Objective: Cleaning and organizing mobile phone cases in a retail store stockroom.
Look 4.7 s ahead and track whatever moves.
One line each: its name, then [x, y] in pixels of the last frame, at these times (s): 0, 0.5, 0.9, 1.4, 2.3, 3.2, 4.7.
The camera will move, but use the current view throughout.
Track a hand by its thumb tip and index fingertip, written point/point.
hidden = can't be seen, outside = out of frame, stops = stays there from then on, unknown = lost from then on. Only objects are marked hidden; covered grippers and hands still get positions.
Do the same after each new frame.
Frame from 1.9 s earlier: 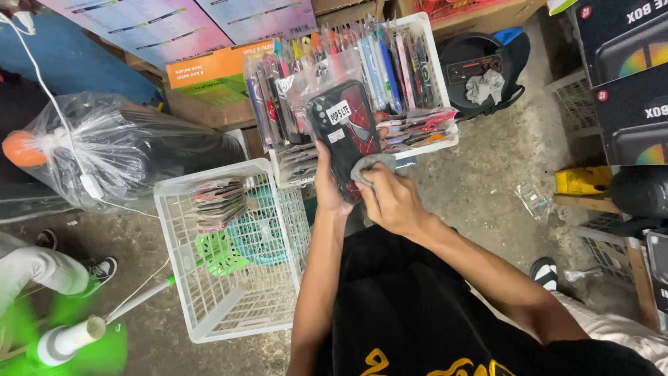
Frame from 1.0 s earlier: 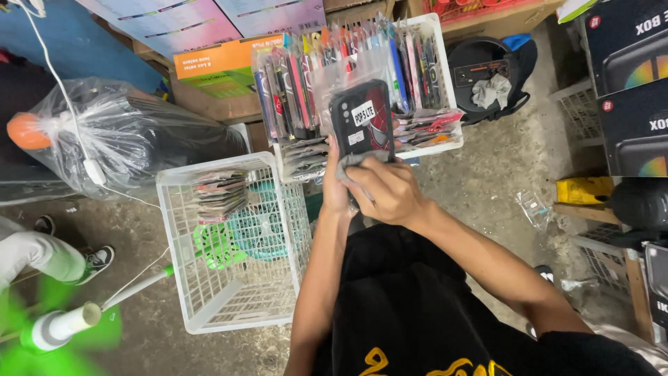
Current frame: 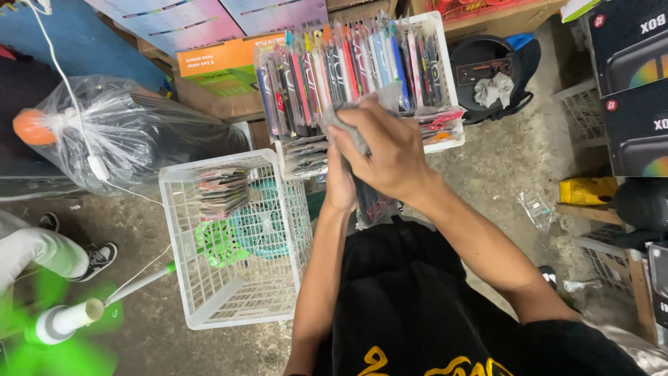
grey cleaning cloth: [348, 125] [360, 100] [370, 117] [385, 189] [471, 83] [455, 109] [465, 115]
bagged black Spider-Man phone case: [371, 167] [354, 167] [361, 159] [352, 152] [450, 41] [425, 55] [431, 67]
left hand: [329, 136]/[359, 114] [296, 131]/[339, 108] [318, 118]/[357, 110] [314, 111]/[348, 104] [306, 160]/[271, 152] [246, 215]/[240, 208] [233, 209]/[195, 220]
right hand: [333, 132]/[345, 116] [356, 111]/[363, 98] [368, 146]/[366, 129] [377, 207]/[385, 190] [456, 80]/[467, 73] [419, 90]/[429, 80] [452, 99]/[462, 103]

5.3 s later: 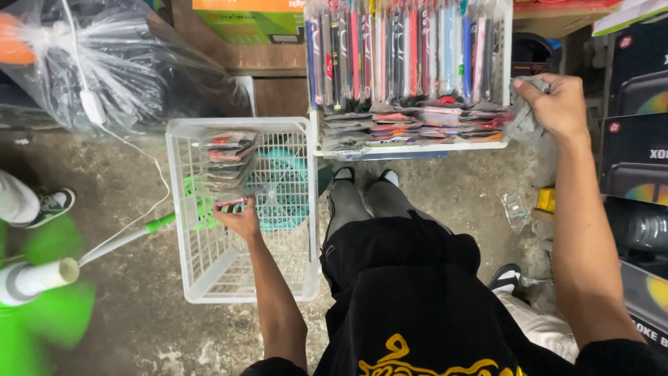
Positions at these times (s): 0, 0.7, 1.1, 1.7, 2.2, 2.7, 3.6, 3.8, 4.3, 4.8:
grey cleaning cloth: [525, 113] [526, 111] [494, 125] [501, 144] [497, 149] [454, 161] [449, 139] [451, 113] [432, 114] [420, 100]
bagged pink butterfly phone case: [231, 203] [235, 206] [287, 145] [454, 116] [466, 116] [465, 111] [443, 121] [433, 133] [423, 143] [414, 150]
left hand: [251, 192]/[214, 198] [247, 201]/[206, 209] [247, 157]/[253, 125] [429, 83]/[473, 78] [440, 80]/[496, 81] [428, 87]/[480, 84] [405, 118]/[430, 121] [404, 122]/[428, 114] [378, 107]/[413, 101] [379, 111]/[405, 96]
right hand: [516, 84]/[520, 88] [519, 77]/[520, 80] [497, 104]/[499, 96] [491, 155]/[512, 132] [483, 166]/[506, 138] [432, 187]/[448, 153] [436, 146]/[448, 115] [439, 121]/[454, 88] [417, 126]/[422, 93] [413, 100]/[420, 69]

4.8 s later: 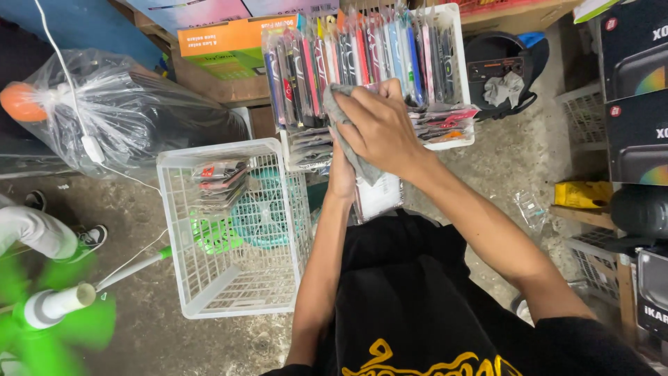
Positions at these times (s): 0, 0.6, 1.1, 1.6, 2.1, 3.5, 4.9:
grey cleaning cloth: [345, 120] [368, 105] [379, 107] [377, 145] [380, 185] [381, 195] [443, 139]
bagged pink butterfly phone case: [374, 162] [367, 166] [364, 164] [357, 160] [350, 151] [336, 122] [347, 124]
left hand: [333, 131]/[359, 113] [335, 129]/[351, 108] [327, 123]/[361, 114] [318, 117]/[360, 99] [306, 113]/[360, 98] [287, 123]/[347, 93] [303, 119]/[354, 96]
right hand: [340, 121]/[339, 94] [363, 118]/[360, 96] [383, 127]/[375, 101] [385, 173]/[371, 150] [391, 211]/[372, 195] [380, 198]/[370, 186] [425, 165]/[434, 186]

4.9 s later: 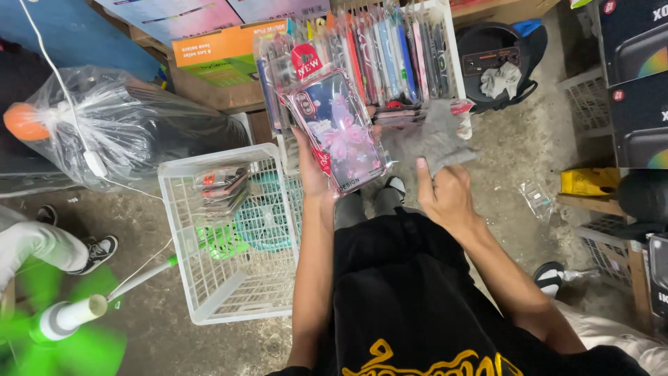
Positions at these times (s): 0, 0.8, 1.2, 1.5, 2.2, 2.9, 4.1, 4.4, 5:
grey cleaning cloth: [436, 139] [399, 154] [376, 169] [373, 168] [373, 113] [343, 113] [372, 139] [384, 166] [432, 165]
bagged pink butterfly phone case: [338, 128] [347, 124] [351, 119] [352, 119] [366, 121] [353, 143] [344, 147] [352, 141] [415, 145]
left hand: [293, 126]/[343, 100] [309, 126]/[346, 101] [307, 128]/[360, 97] [309, 132]/[355, 101] [347, 143]/[375, 125] [316, 137]/[349, 115] [307, 121]/[346, 104] [314, 111]/[351, 94] [427, 115]/[410, 101]
right hand: [419, 165]/[429, 186] [381, 187]/[383, 162] [356, 216]/[355, 193] [355, 214]/[353, 195] [353, 166]/[348, 139] [333, 164]/[326, 138] [376, 180]/[366, 157] [384, 207]/[376, 183] [419, 183]/[417, 164]

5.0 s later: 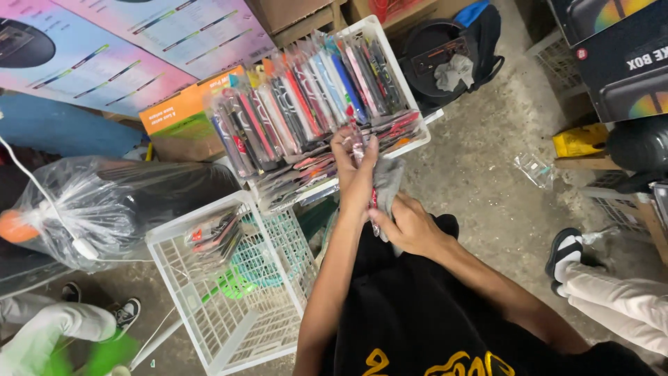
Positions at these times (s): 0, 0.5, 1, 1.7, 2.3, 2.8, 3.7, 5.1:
grey cleaning cloth: [388, 186] [437, 103] [384, 91] [404, 106] [411, 108] [418, 111] [416, 107] [225, 188]
bagged pink butterfly phone case: [365, 172] [409, 74] [376, 82] [367, 74] stops
left hand: [373, 141]/[354, 130] [335, 146]/[328, 123] [281, 255]/[281, 243] [234, 293]/[235, 287] [223, 260]/[202, 265] [222, 245]/[194, 256] [222, 257]/[194, 273] [216, 229]/[180, 242]
right hand: [379, 207]/[375, 188] [421, 108]/[438, 120] [375, 107]/[382, 102] [386, 103]/[393, 104] [397, 95]/[403, 102] [409, 97]/[415, 104] [408, 92]/[413, 103] [227, 201]/[234, 199]

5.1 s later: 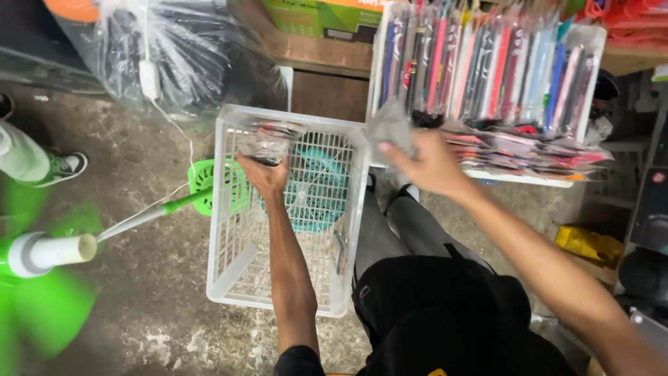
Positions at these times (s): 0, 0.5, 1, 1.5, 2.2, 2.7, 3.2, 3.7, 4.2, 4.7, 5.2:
grey cleaning cloth: [388, 134] [293, 138] [268, 137] [271, 137] [272, 125] [363, 167] [544, 170] [601, 185] [585, 173] [577, 182] [579, 188]
bagged black-edged phone case with white insert: [265, 158] [258, 165] [257, 167] [259, 167] [257, 170] [297, 182] [493, 173] [566, 144] [542, 134] [578, 142] [539, 142]
left hand: [285, 155]/[239, 145] [284, 163]/[232, 155] [279, 163]/[231, 157] [281, 168]/[236, 157] [280, 168]/[228, 161] [297, 180]/[248, 168] [448, 119]/[510, 115] [534, 120]/[584, 123] [515, 118]/[549, 113] [557, 129]/[599, 122] [503, 143]/[533, 156]
right hand: [385, 151]/[386, 151] [296, 151]/[291, 133] [271, 151]/[271, 127] [283, 148]/[263, 134] [271, 137]/[280, 122] [365, 160]/[364, 153] [539, 198]/[518, 187] [615, 196]/[585, 187] [559, 209]/[567, 185] [549, 219]/[559, 194] [537, 220]/[547, 203]

